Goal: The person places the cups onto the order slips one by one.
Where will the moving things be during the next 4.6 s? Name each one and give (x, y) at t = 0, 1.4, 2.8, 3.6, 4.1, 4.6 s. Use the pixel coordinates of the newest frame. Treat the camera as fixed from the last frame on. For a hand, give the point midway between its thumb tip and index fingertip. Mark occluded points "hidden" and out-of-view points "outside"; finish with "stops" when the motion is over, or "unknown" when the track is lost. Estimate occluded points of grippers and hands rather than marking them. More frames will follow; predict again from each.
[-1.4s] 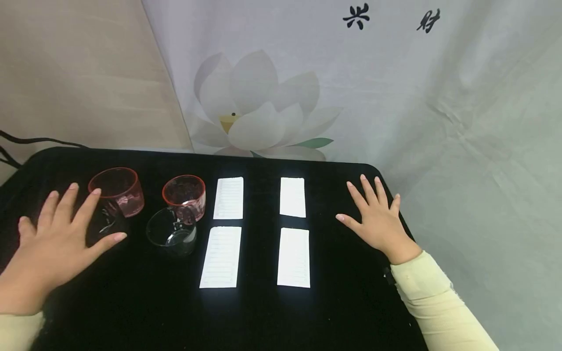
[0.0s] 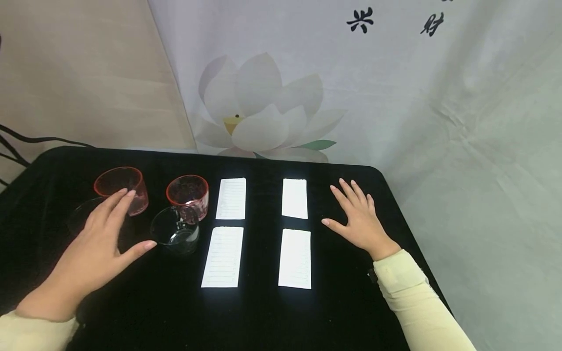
left hand: (140, 216) (160, 225) (168, 230) (168, 231) (168, 231) (176, 232)
right hand: (323, 204) (307, 198) unknown

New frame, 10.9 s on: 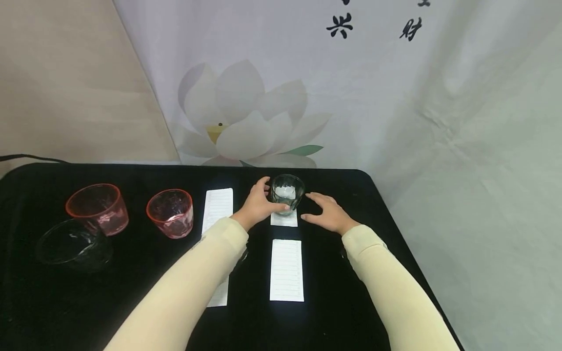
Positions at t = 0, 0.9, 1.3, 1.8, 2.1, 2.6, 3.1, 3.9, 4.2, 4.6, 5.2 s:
left hand: (273, 191) (257, 191) (252, 197) (232, 203) (216, 208) (183, 212) (156, 213) (152, 213) (152, 212) (152, 212) (157, 212)
right hand: (300, 205) (313, 196) (314, 200) (308, 207) (303, 209) (294, 210) (282, 211) (254, 217) (245, 215) (236, 213) (226, 213)

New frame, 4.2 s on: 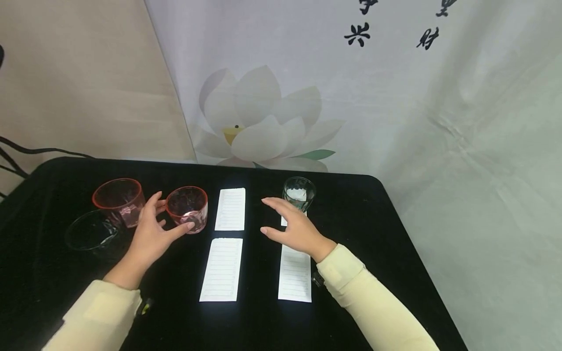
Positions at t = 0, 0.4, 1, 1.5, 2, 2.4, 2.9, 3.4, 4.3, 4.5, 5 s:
pink glass cup: (188, 209) (188, 209) (187, 208) (187, 208) (187, 207) (188, 207) (188, 207) (188, 207) (192, 202) (194, 199) (201, 194)
left hand: (170, 207) (169, 207) (174, 207) (177, 206) (177, 205) (178, 205) (179, 206) (178, 206) (179, 200) (181, 199) (189, 194)
right hand: (258, 215) (249, 212) (239, 212) (238, 211) unknown

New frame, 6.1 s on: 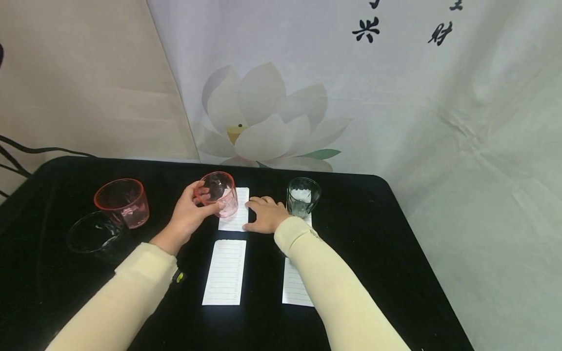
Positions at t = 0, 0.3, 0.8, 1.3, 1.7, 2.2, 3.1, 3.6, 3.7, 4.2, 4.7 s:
pink glass cup: (219, 195) (221, 195) (227, 194) (229, 196) stops
left hand: (206, 193) (209, 193) (216, 193) (218, 193) (220, 193) (222, 193) (223, 193) (215, 193) (213, 193) (201, 194) (178, 196)

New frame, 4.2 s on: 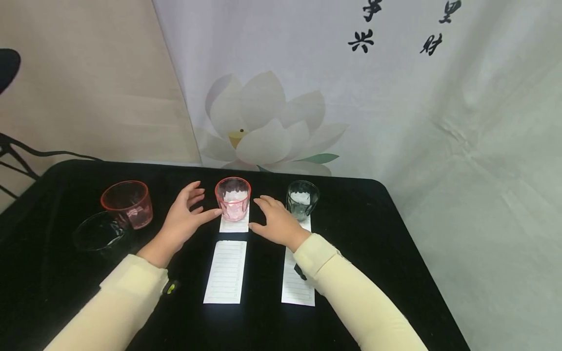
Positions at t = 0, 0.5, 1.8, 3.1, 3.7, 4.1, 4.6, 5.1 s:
left hand: (204, 195) (182, 196) (103, 203) (71, 223) (80, 228) (82, 229) (87, 229) (97, 230)
right hand: (247, 211) (253, 214) (277, 241) (301, 261) (307, 267) (307, 275) stops

